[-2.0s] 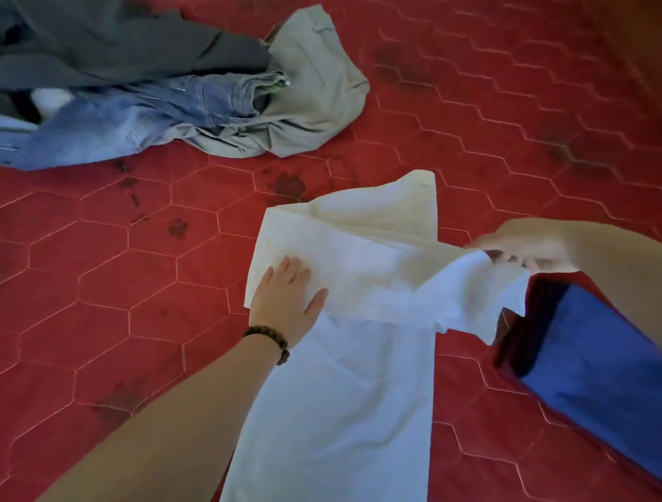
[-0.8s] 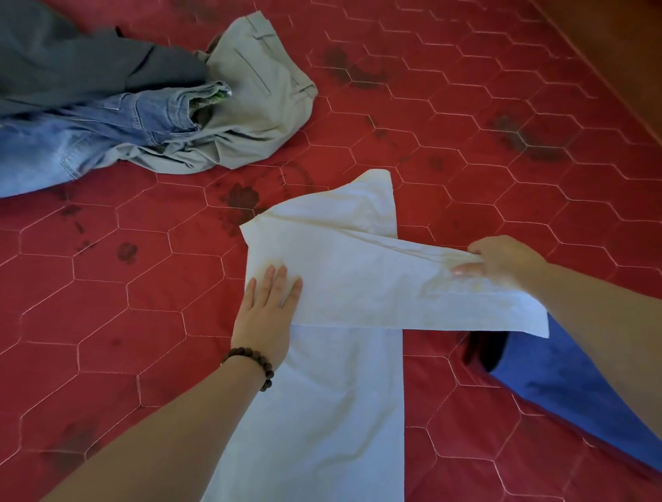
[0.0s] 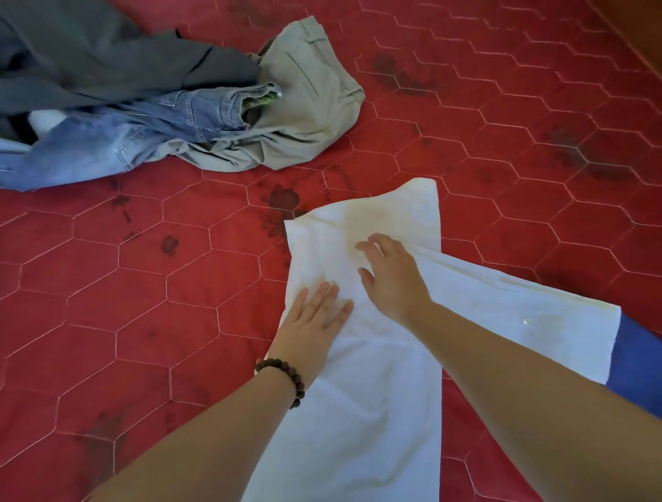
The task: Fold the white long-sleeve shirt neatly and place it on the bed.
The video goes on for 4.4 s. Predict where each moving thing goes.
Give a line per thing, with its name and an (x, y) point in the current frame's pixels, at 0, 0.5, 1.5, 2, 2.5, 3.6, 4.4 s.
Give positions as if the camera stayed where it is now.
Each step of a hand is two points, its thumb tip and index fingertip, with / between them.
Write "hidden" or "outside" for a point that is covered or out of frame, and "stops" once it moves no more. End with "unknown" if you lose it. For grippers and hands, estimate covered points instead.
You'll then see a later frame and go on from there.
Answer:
white long-sleeve shirt: (362, 362) (361, 357) (364, 362) (365, 363) (352, 353) (354, 365) (352, 363)
left hand: (315, 323)/(347, 288) (308, 322)/(313, 282) (372, 316)/(349, 263) (394, 307)/(374, 261) (487, 379)/(482, 315) (317, 281)/(315, 281) (309, 329)/(318, 276)
right hand: (363, 268)/(359, 243) (351, 242)/(362, 241) (495, 296)/(508, 296) (575, 351)/(577, 343) (600, 359)/(624, 340) (396, 349)/(416, 303) (380, 344)/(398, 297)

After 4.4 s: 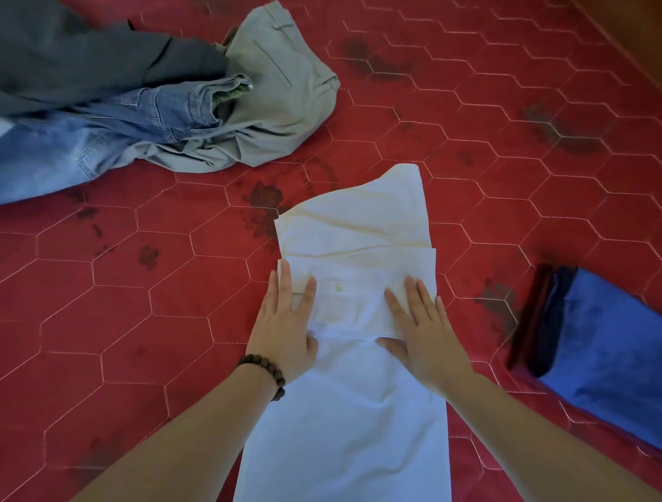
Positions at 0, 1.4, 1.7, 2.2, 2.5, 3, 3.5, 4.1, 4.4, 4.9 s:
white long-sleeve shirt: (354, 357) (345, 348) (351, 350) (344, 355) (346, 349) (344, 350) (346, 368) (340, 455) (340, 468) (339, 477)
left hand: (307, 327)/(310, 273) (283, 336)/(290, 289) (286, 335)/(297, 291) (318, 287)/(315, 255) (323, 290)/(316, 257) (323, 267)/(320, 235) (322, 340)/(319, 301) outside outside outside
right hand: (379, 335)/(392, 286) (330, 265)/(330, 245) (364, 265)/(376, 249) (341, 284)/(337, 260) (380, 277)/(395, 246) (351, 279)/(359, 247) (359, 340)/(370, 304) outside outside outside

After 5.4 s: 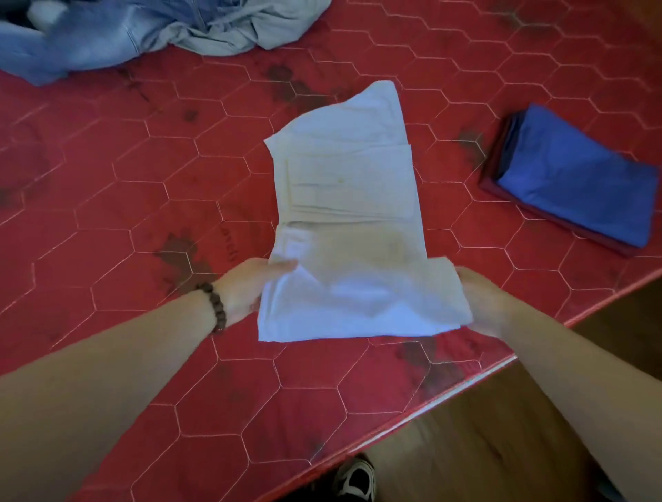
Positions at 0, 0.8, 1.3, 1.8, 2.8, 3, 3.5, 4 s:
white long-sleeve shirt: (352, 228) (350, 289) (348, 287) (347, 256) (350, 228) (352, 232) (349, 220) (349, 222)
left hand: (299, 264)/(308, 277) (282, 376)/(289, 379) (272, 314)/(288, 317) (283, 212)/(284, 224) (304, 189)/(305, 174) (341, 210)/(336, 182) (334, 258)/(327, 229) (328, 341)/(318, 282)
right hand: (419, 287)/(407, 284) (417, 385)/(409, 384) (414, 316)/(410, 310) (399, 201)/(399, 199) (380, 170)/(384, 151) (345, 192)/(342, 170) (353, 246)/(356, 220) (371, 314)/(375, 273)

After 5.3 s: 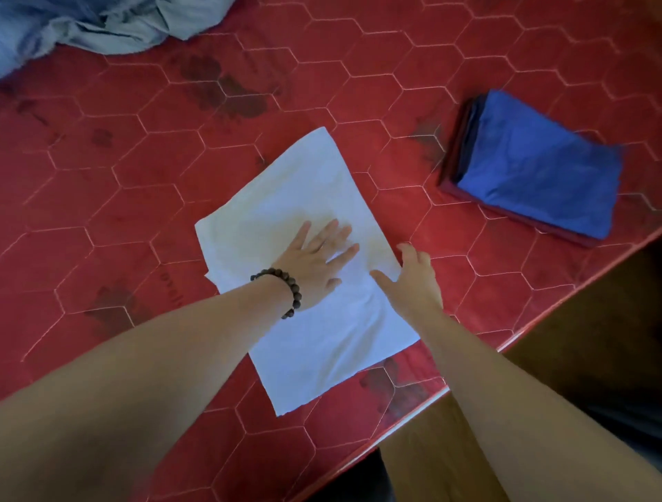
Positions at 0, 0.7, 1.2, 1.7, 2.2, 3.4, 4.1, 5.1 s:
white long-sleeve shirt: (308, 269) (309, 284) (391, 111) (326, 205) (235, 290) (240, 285) (219, 263) (218, 259)
left hand: (337, 274)/(355, 240) (332, 230)/(333, 211) (330, 82)/(348, 66) (237, 246)/(258, 244) (121, 283)/(151, 255) (192, 347)/(203, 310) (165, 321)/(170, 315) (137, 288)/(131, 294)
right hand: (375, 272)/(399, 247) (366, 272)/(375, 278) (480, 156)/(470, 131) (378, 307)/(353, 271) (185, 373)/(181, 342) (305, 282)/(287, 258) (310, 255)/(297, 252) (277, 235)/(294, 234)

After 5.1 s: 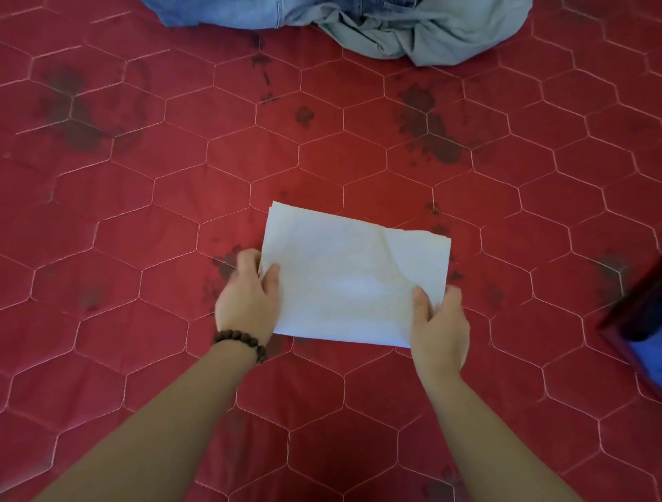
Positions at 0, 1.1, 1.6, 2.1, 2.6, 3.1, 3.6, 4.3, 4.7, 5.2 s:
white long-sleeve shirt: (354, 279) (353, 280) (350, 282) (362, 306) outside outside outside outside outside outside
left hand: (272, 266)/(262, 267) (321, 261)/(299, 218) (318, 258)/(302, 214) (306, 292)/(305, 259) (634, 325)/(634, 275) outside outside outside outside (636, 287)/(617, 236)
right hand: (420, 289)/(433, 295) (377, 269)/(392, 233) (372, 275)/(389, 244) (413, 304)/(431, 272) outside outside outside outside outside outside

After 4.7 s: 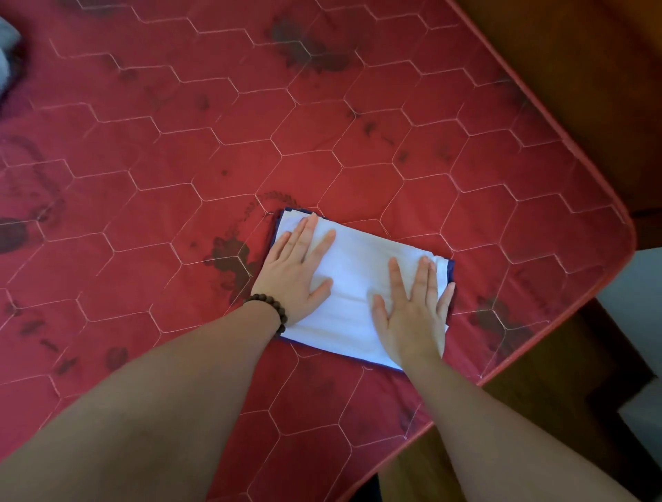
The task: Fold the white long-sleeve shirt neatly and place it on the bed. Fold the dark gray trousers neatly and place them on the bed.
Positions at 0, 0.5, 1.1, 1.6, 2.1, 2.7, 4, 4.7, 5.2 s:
white long-sleeve shirt: (358, 290) (334, 297) stops
left hand: (326, 276)/(327, 229) (98, 335)/(80, 284) unknown
right hand: (378, 292)/(398, 258) (218, 336)/(232, 290) outside unknown

